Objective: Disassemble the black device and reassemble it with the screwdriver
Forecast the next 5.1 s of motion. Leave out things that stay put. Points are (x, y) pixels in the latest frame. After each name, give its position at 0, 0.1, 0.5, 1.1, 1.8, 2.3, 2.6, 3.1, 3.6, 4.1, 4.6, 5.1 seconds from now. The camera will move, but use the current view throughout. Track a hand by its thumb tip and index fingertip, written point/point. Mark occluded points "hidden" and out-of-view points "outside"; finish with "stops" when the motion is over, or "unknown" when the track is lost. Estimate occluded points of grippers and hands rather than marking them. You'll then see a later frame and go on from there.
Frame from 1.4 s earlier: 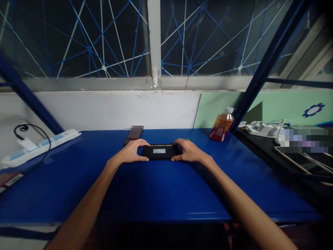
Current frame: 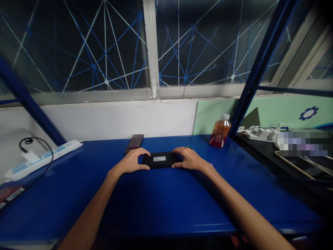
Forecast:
black rectangular device with white label: (160, 160) (160, 160) (160, 160) (158, 166) stops
green and black screwdriver: (189, 148) (189, 148) (189, 148) (188, 147) (186, 146) (184, 148) (182, 148) (181, 147) (180, 146) (181, 146) (183, 147) (184, 146)
left hand: (149, 168)/(151, 156) (149, 169)/(151, 156) (156, 170)/(157, 154) (158, 174)/(162, 162) (168, 175)/(169, 161) (168, 175)/(169, 161) (174, 175)/(173, 168) (173, 170)/(174, 172) (170, 168)/(172, 171) (169, 167)/(171, 170) (168, 164)/(171, 167) (172, 167)/(173, 163)
right hand: (173, 166)/(171, 154) (173, 166)/(171, 153) (172, 167)/(170, 153) (185, 148)/(192, 144) (184, 137)/(185, 141) (181, 139)/(182, 142) (183, 136)/(183, 141) (183, 135)/(182, 140) (184, 135)/(181, 134) (185, 136)/(182, 134) (185, 134)/(189, 137) (186, 134)/(190, 139)

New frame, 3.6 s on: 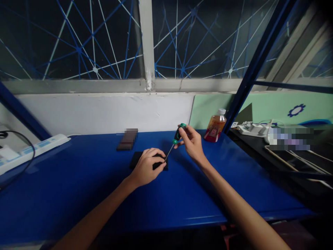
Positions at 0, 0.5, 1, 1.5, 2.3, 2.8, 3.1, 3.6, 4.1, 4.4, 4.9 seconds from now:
green and black screwdriver: (176, 140) (176, 140) (178, 141) (180, 141) (186, 136) (182, 135) stops
left hand: (164, 163)/(166, 166) (163, 162)/(166, 165) (163, 159)/(166, 162) (166, 162)/(168, 158) (166, 171)/(168, 151) (163, 162)/(161, 142) (163, 162)/(161, 142) (163, 162)/(162, 143) (164, 162)/(162, 144) (164, 162)/(162, 144) (163, 163)/(162, 147)
right hand: (180, 130)/(177, 128) (180, 130)/(178, 129) (181, 129)/(185, 132) (182, 128)/(185, 133) (190, 125)/(193, 130) (188, 125)/(190, 129) (187, 126)/(189, 129) stops

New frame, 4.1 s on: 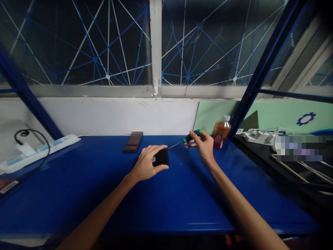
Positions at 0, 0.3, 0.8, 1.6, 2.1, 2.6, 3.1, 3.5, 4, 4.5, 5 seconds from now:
right hand: (191, 132)/(193, 135) (191, 132)/(193, 134) (191, 133)/(192, 134) (194, 133)/(192, 129) (191, 134)/(192, 129) (189, 134)/(192, 129) (191, 134)/(193, 129) (191, 134)/(193, 132) stops

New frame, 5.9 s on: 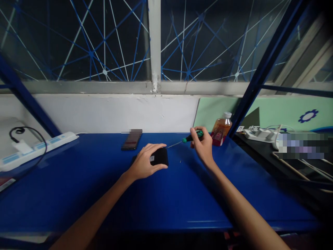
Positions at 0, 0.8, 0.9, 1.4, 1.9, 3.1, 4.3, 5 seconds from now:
black rectangular device with white label: (152, 158) (153, 157) (153, 157) (152, 157) (153, 158) (153, 160) (152, 164) (151, 165)
green and black screwdriver: (185, 140) (186, 139) (186, 139) (186, 139) (185, 139) (190, 140) (194, 144) (189, 145)
left hand: (168, 166)/(167, 146) (167, 165)/(167, 146) (167, 165)/(167, 146) (167, 165)/(166, 146) (166, 165)/(166, 146) (167, 169)/(168, 149) (170, 170)/(171, 155) (173, 164)/(173, 164)
right hand: (193, 131)/(193, 131) (194, 131)/(194, 131) (194, 130)/(193, 131) (193, 131)/(193, 129) (192, 133)/(193, 128) (195, 131)/(198, 130) (198, 134)/(200, 134) (194, 135)/(195, 135)

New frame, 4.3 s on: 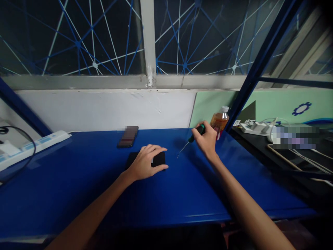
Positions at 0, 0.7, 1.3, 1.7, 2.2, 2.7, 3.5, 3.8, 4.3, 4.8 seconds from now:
black rectangular device with white label: (148, 160) (147, 162) (147, 161) (147, 162) (147, 162) (147, 162) (148, 157) (147, 151) stops
green and black screwdriver: (191, 139) (186, 141) (185, 141) (186, 140) (184, 139) (186, 139) (185, 137) (184, 137) stops
left hand: (167, 166)/(168, 151) (169, 160)/(170, 160) (169, 159)/(170, 160) (169, 158)/(169, 161) (167, 156)/(168, 154) (168, 171)/(169, 151) (165, 162)/(165, 140) (161, 155)/(159, 135) (162, 155)/(161, 136) (162, 155)/(161, 139)
right hand: (194, 129)/(196, 129) (191, 130)/(192, 130) (190, 131)/(191, 130) (190, 130)/(193, 130) (189, 128)/(192, 130) (190, 129)/(193, 129) (190, 127)/(194, 127) (190, 126)/(194, 127) (187, 127)/(191, 128) (189, 129)/(190, 125)

